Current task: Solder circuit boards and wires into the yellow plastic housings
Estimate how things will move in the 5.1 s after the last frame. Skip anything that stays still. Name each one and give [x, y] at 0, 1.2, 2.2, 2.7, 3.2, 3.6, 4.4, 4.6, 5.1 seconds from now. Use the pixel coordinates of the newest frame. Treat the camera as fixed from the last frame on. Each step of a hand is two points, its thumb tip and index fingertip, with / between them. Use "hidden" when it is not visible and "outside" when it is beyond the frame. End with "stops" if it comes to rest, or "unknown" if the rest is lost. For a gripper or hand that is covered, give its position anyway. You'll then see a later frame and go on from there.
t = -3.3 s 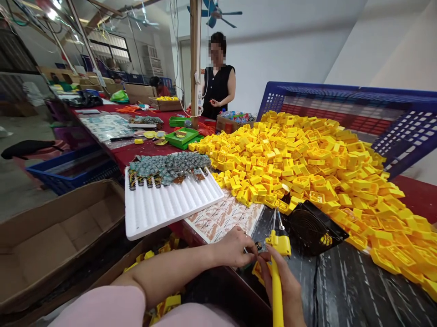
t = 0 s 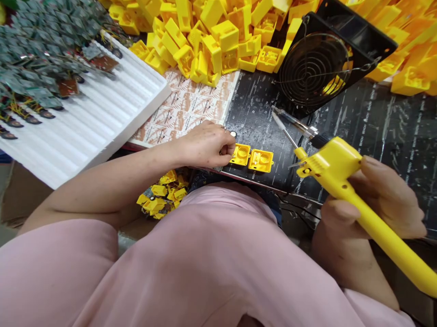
yellow soldering gun: [352, 196] [277, 151] [276, 154] [277, 150] [266, 143] [250, 138] [255, 142] [257, 143] [308, 177]
yellow plastic housing: hidden [224, 136] [226, 147] stops
small circuit boards with wires: hidden hidden hidden [108, 12] [105, 4] [147, 67] [190, 133] [196, 132] [214, 132]
left hand: [225, 153]/[224, 154] [223, 143]/[231, 120] [150, 38]/[129, 31] [109, 12]/[105, 14] [154, 76]/[160, 56] [193, 130]/[193, 142] [194, 132]/[185, 124] [196, 121]/[198, 124] [217, 143]/[219, 148]
right hand: [313, 194]/[361, 158] [251, 165]/[258, 150] [251, 159]/[256, 138] [255, 154]/[257, 134] [238, 161]/[244, 138] [230, 156]/[232, 137] [231, 162]/[237, 137] [233, 161]/[238, 139] [293, 189]/[290, 154]

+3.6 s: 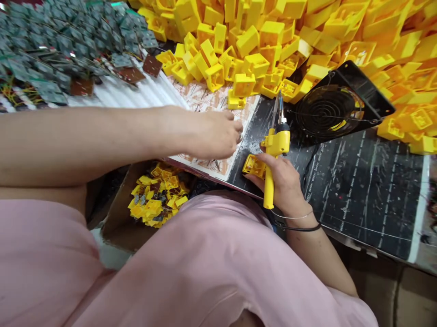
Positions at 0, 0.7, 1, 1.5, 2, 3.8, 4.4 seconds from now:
yellow soldering gun: [271, 160] [275, 164] [277, 165] [334, 207] [310, 227] [321, 227] [317, 220]
small circuit boards with wires: [186, 82] [212, 146] [216, 145] [234, 148] [235, 149] hidden hidden
left hand: [215, 144]/[214, 154] [218, 146]/[207, 136] [219, 136]/[218, 137] [237, 159]/[236, 163] [234, 161]/[230, 164] [234, 162]/[231, 164] [241, 153]/[238, 157]
right hand: [248, 173]/[254, 157] [248, 178]/[260, 157] [249, 177]/[261, 159] [318, 215]/[319, 185] [282, 210]/[287, 208] [290, 210]/[298, 206] [288, 202]/[303, 194]

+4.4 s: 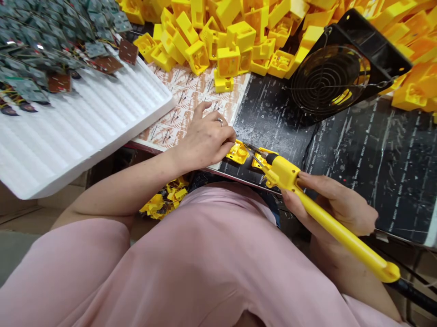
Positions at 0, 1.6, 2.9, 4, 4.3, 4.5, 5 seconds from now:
yellow soldering gun: [311, 204] [322, 186] [372, 192] [286, 156] [277, 156] [283, 140] [379, 197]
yellow plastic housing: [263, 159] [263, 159] [250, 137] [255, 158] [258, 158] [261, 138] [251, 147]
left hand: [231, 139]/[230, 145] [237, 141]/[228, 144] [237, 131]/[237, 134] [238, 136]/[239, 136] [233, 138]/[238, 135] [237, 134]/[240, 130] [237, 134]/[241, 135]
right hand: [281, 188]/[294, 177] [289, 188]/[300, 163] [354, 178]/[383, 151] [268, 164]/[267, 150] [263, 160]/[259, 148] [261, 147]/[265, 129] [359, 191]/[392, 137]

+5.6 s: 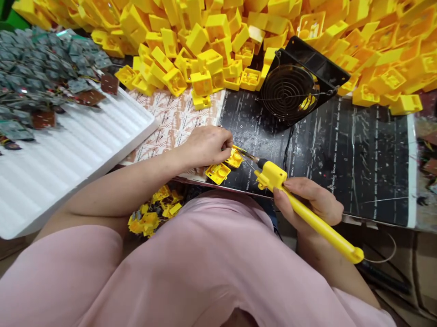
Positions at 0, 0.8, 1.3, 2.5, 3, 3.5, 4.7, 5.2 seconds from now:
yellow soldering gun: [295, 202] [296, 201] [299, 197] [288, 207] [304, 209] [316, 199] [287, 206] [294, 210]
small circuit boards with wires: [202, 169] [205, 161] [207, 155] hidden hidden hidden hidden hidden
left hand: [224, 148]/[225, 149] [226, 147]/[223, 147] [215, 140]/[221, 136] [221, 154]/[217, 157] [222, 154]/[217, 156] [222, 154]/[217, 156] [223, 151]/[221, 155] [226, 153]/[223, 154]
right hand: [272, 190]/[281, 188] [269, 183]/[280, 190] [278, 179]/[295, 164] [262, 196]/[271, 202] [274, 194]/[279, 199] [288, 179]/[304, 165] [259, 195]/[271, 199] [267, 194]/[276, 199]

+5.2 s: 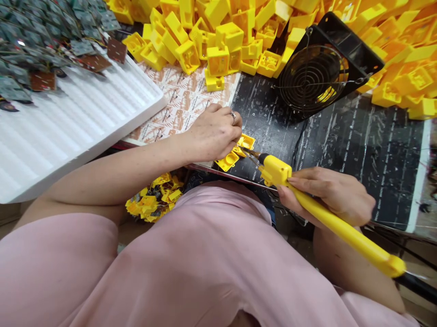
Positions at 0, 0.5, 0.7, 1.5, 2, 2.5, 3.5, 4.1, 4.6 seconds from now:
yellow soldering gun: [307, 200] [329, 195] [329, 195] [339, 196] [364, 214] [358, 221] [321, 167] [270, 153] [278, 157]
yellow plastic housing: hidden hidden hidden hidden hidden hidden hidden [219, 139] [228, 150]
yellow plastic housing: hidden hidden hidden hidden hidden hidden [253, 137] [250, 158] [260, 159]
yellow plastic housing: hidden hidden hidden hidden hidden hidden [279, 114] [290, 129] [290, 129]
left hand: [237, 139]/[232, 142] [236, 138]/[229, 142] [236, 138]/[229, 143] [229, 104]/[234, 97] [233, 120]/[240, 124] [254, 150]/[265, 139] [246, 138]/[270, 99] [234, 119]/[219, 115] [220, 158]/[243, 150]
right hand: [277, 183]/[289, 188] [300, 174]/[350, 153] [302, 175]/[352, 158] [313, 175]/[357, 162] [345, 190]/[384, 182] [341, 195]/[377, 188] [296, 162]/[307, 142] [250, 159]/[256, 146] [252, 164]/[259, 144]

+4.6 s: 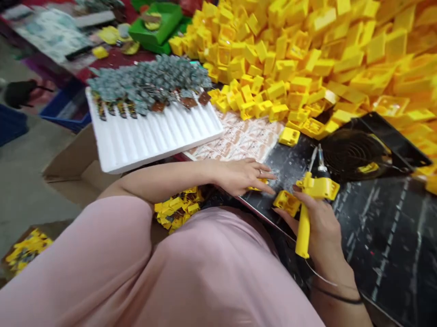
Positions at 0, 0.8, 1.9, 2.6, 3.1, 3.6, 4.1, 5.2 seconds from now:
yellow soldering gun: [307, 207] [310, 212] [358, 251] [339, 258] [310, 245] [323, 251] [337, 255] [320, 246]
yellow plastic housing: [287, 203] [275, 196] [279, 194] stops
small circuit boards with wires: [203, 98] [191, 98] [236, 156] [246, 162] [245, 165] [244, 168] [243, 171] hidden
left hand: [249, 189]/[272, 189] [196, 92]/[197, 91] [238, 159]/[235, 156] [250, 178]/[247, 182] [250, 178]/[244, 180] [250, 178]/[246, 179] [254, 162]/[254, 160] [254, 172]/[251, 175]
right hand: [277, 205]/[290, 189] [292, 198]/[291, 185] [328, 232]/[393, 215] [308, 235]/[331, 225] [286, 226]/[296, 235] [298, 229]/[304, 237] [308, 226]/[324, 214] [294, 221]/[304, 227]

